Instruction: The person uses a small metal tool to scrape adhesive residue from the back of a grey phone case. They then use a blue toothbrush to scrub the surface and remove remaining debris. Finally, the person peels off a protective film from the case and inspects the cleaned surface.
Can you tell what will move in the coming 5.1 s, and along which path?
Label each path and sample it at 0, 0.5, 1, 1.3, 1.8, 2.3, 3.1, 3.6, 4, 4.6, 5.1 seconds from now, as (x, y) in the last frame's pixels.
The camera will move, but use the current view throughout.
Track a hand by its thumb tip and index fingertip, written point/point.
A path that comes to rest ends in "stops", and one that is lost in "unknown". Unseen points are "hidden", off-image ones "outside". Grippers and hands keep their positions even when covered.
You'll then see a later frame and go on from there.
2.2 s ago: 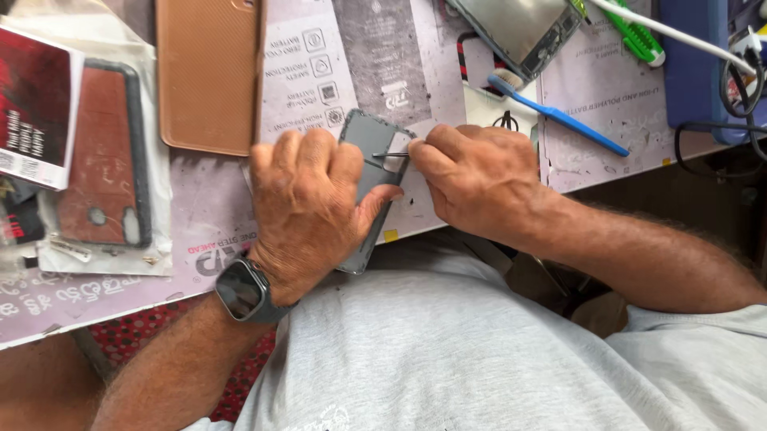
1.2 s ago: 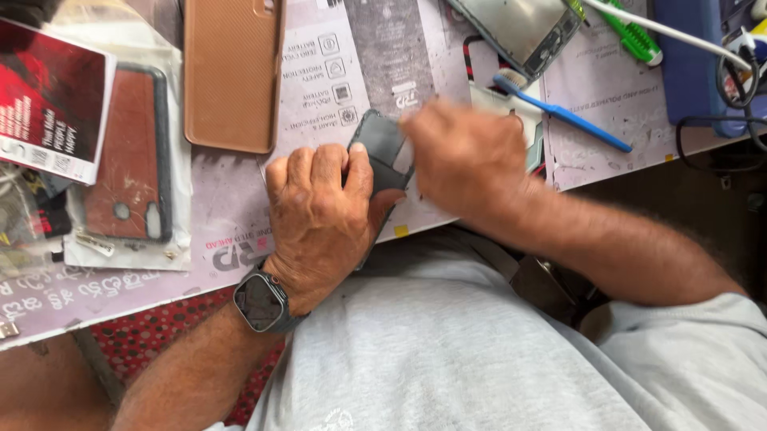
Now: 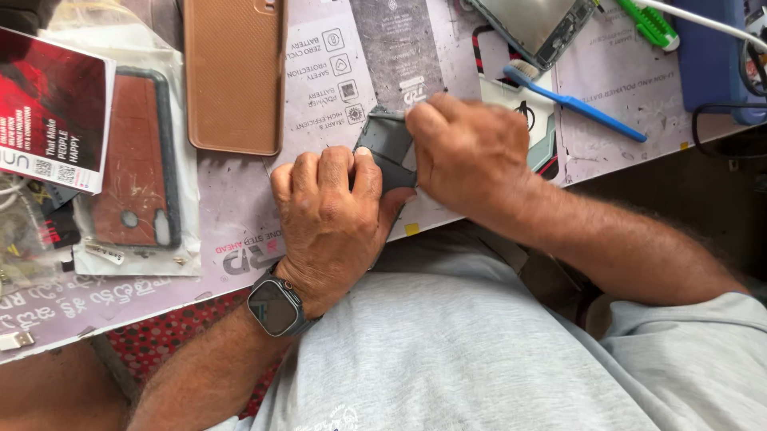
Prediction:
grey phone back cover: (374, 186) (368, 184) (371, 185) (374, 187) (374, 190) (386, 187) (346, 178) (324, 166) (324, 165) (322, 169) (322, 172)
metal tweezers: (401, 119) (399, 124) (397, 134) (395, 141) (419, 120) (452, 120) (445, 147) (439, 162) (434, 173) (436, 153) (435, 171)
left hand: (408, 194)/(369, 158) (410, 192)/(367, 159) (411, 191)/(367, 159) (411, 194)/(370, 160) (412, 198)/(368, 165) (404, 198)/(372, 154) (392, 192)/(388, 157) (400, 201)/(384, 155) stops
right hand: (414, 134)/(418, 139) (416, 124)/(422, 134) (418, 122)/(427, 137) (416, 133)/(422, 141) (430, 122)/(439, 131) (453, 116)/(463, 128) (460, 149)/(458, 143) (447, 162)/(447, 159) (447, 161)/(445, 160) (452, 154)/(452, 152) (448, 155)/(450, 156)

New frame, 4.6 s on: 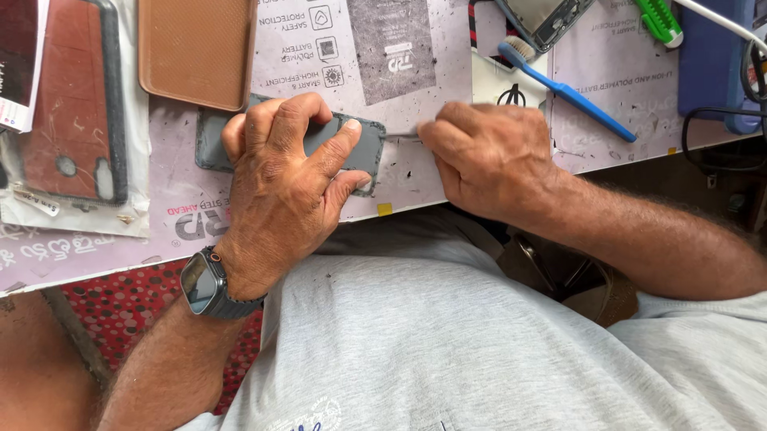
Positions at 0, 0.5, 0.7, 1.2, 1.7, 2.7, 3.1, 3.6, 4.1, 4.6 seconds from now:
grey phone back cover: (290, 144) (290, 147) (290, 148) (283, 143) (328, 96) (342, 112) (347, 116) (343, 126) stops
metal tweezers: (413, 135) (411, 153) (418, 137) (413, 121) (438, 152) (411, 163) (406, 144) (405, 156) (400, 155) (397, 166)
left hand: (369, 187)/(359, 132) (370, 185)/(359, 133) (369, 187)/(359, 139) (364, 189)/(366, 145) (367, 169)/(391, 141) (361, 181)/(358, 134) (360, 190)/(353, 118) (351, 197)/(349, 135) (351, 186)/(349, 139) (345, 190)/(347, 141)
right hand: (431, 137)/(431, 135) (426, 137)/(428, 139) (433, 131)/(436, 134) (425, 133)/(430, 135) (447, 153)/(449, 153) (435, 169)/(426, 160) (419, 147)/(410, 137) (432, 162)/(422, 155) (423, 140)/(421, 137) (410, 132)/(409, 128)

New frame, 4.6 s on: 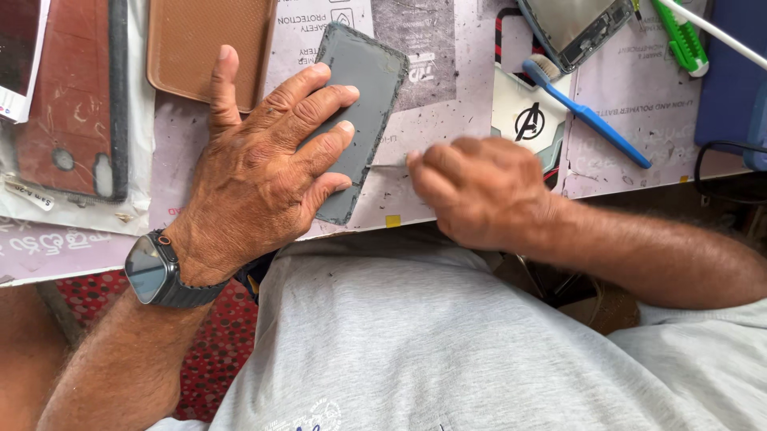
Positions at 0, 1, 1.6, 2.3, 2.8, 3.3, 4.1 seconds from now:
grey phone back cover: (343, 123) (332, 123) (333, 128) (335, 126) (332, 133) (330, 134) (346, 117)
metal tweezers: (401, 166) (426, 121) (417, 115) (416, 121) (410, 136) (424, 93) (434, 75)
left hand: (347, 189)/(351, 138) (356, 169)/(363, 112) (363, 178)/(367, 111) (365, 179)/(368, 113) (364, 181)/(369, 114) (362, 182)/(367, 118) (374, 161)/(381, 94)
right hand: (416, 133)/(416, 129) (443, 134)/(436, 123) (429, 131)/(421, 129) (434, 138)/(425, 138) (439, 118)/(433, 121) (434, 115)/(431, 115) (462, 97)/(455, 93)

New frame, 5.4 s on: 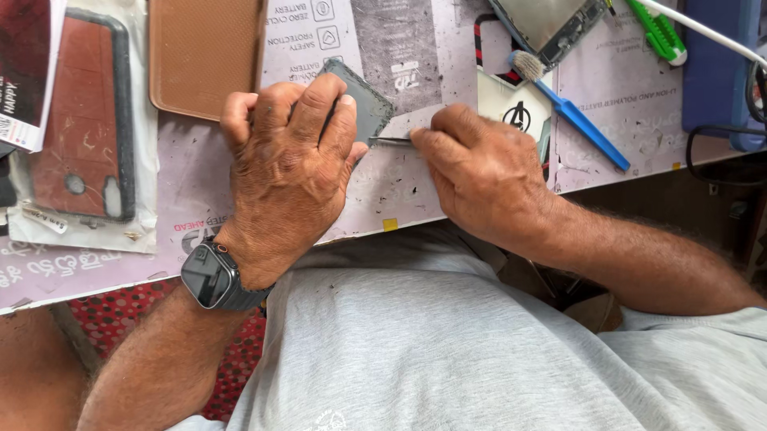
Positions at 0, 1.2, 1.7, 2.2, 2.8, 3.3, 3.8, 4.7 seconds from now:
grey phone back cover: (319, 146) (312, 150) (310, 152) (317, 153) (316, 148) (315, 150) (319, 150) (321, 170)
metal tweezers: (405, 141) (409, 140) (403, 149) (421, 134) (418, 126) (419, 120) (417, 132) hidden
left hand: (361, 150)/(345, 108) (367, 151)/(359, 106) (366, 153)/(362, 109) (369, 154)/(364, 109) (372, 151)/(370, 104) (371, 156)/(374, 106) (374, 154)/(374, 108) (370, 169)/(369, 110)
right hand: (424, 151)/(417, 139) (424, 135)/(434, 144) (421, 137)/(428, 147) (432, 135)/(439, 141) (429, 129)/(441, 142) (430, 132)/(442, 146) (436, 136)/(445, 149) (442, 128)/(453, 136)

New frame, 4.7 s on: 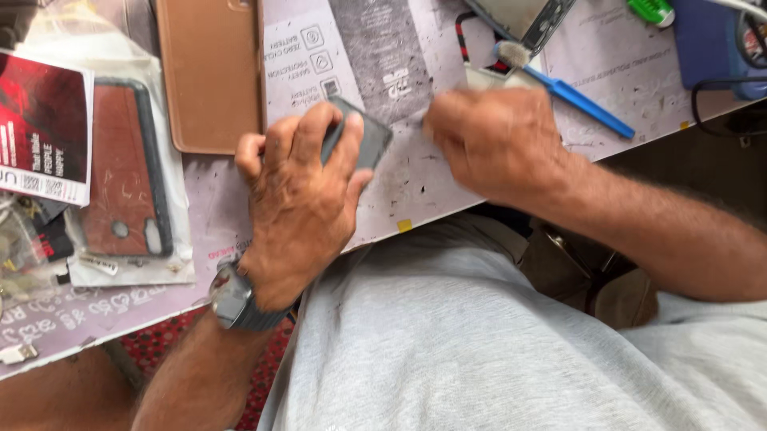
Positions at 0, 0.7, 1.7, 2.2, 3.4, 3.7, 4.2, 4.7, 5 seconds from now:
grey phone back cover: (319, 180) (317, 176) (317, 183) (316, 181) (271, 172) (217, 150) (198, 150) (142, 186) (121, 201)
metal tweezers: hidden (399, 120) (385, 118) (380, 110) (544, 79) (544, 84) (555, 137) stops
blue toothbrush: (563, 91) (563, 91) (563, 91) (563, 91) (563, 91) (593, 101) (602, 136) stops
left hand: (366, 174)/(357, 118) (366, 184)/(362, 133) (364, 188)/(354, 136) (363, 188)/(355, 138) (246, 252)/(235, 213) (193, 256)/(175, 220) (177, 263)/(150, 220) (153, 266)/(123, 228) (141, 284)/(100, 245)
right hand: (432, 127)/(445, 134) (425, 123)/(434, 128) (408, 112)/(416, 120) (408, 114)/(417, 119) (410, 181)/(445, 71) (387, 165)/(391, 35) (366, 192)/(327, 66) (422, 164)/(420, 51) (349, 354)/(269, 308)

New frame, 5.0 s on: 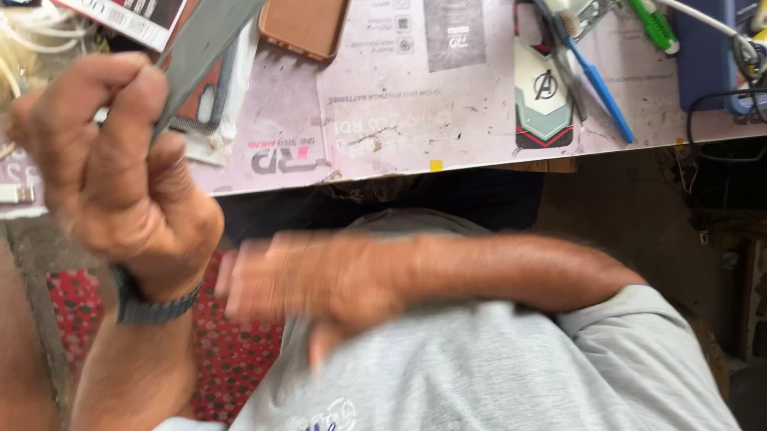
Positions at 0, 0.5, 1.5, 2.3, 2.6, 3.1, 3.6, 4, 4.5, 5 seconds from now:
grey phone back cover: (199, 50) (193, 38) (187, 28) (349, 84) (382, 120) (322, 143) (324, 104) (338, 124) (381, 144) (386, 152)
left hand: (182, 137)/(160, 86) (154, 148)/(127, 91) (147, 146)/(123, 92) (293, 153)/(290, 113) (344, 174)/(361, 152) (312, 199)/(287, 28) (261, 83)/(366, 10) (244, 70)/(359, 30) (318, 82)/(392, 61) (346, 104)/(412, 86)
right hand: (326, 313)/(260, 244) (361, 258)/(332, 217) (310, 297)/(244, 257) (421, 226)/(418, 202) (480, 118)/(456, 85) (412, 177)/(393, 155) (388, 308)/(362, 260) (409, 369)/(378, 277) (382, 183)/(429, 26) (437, 116)/(466, 51)

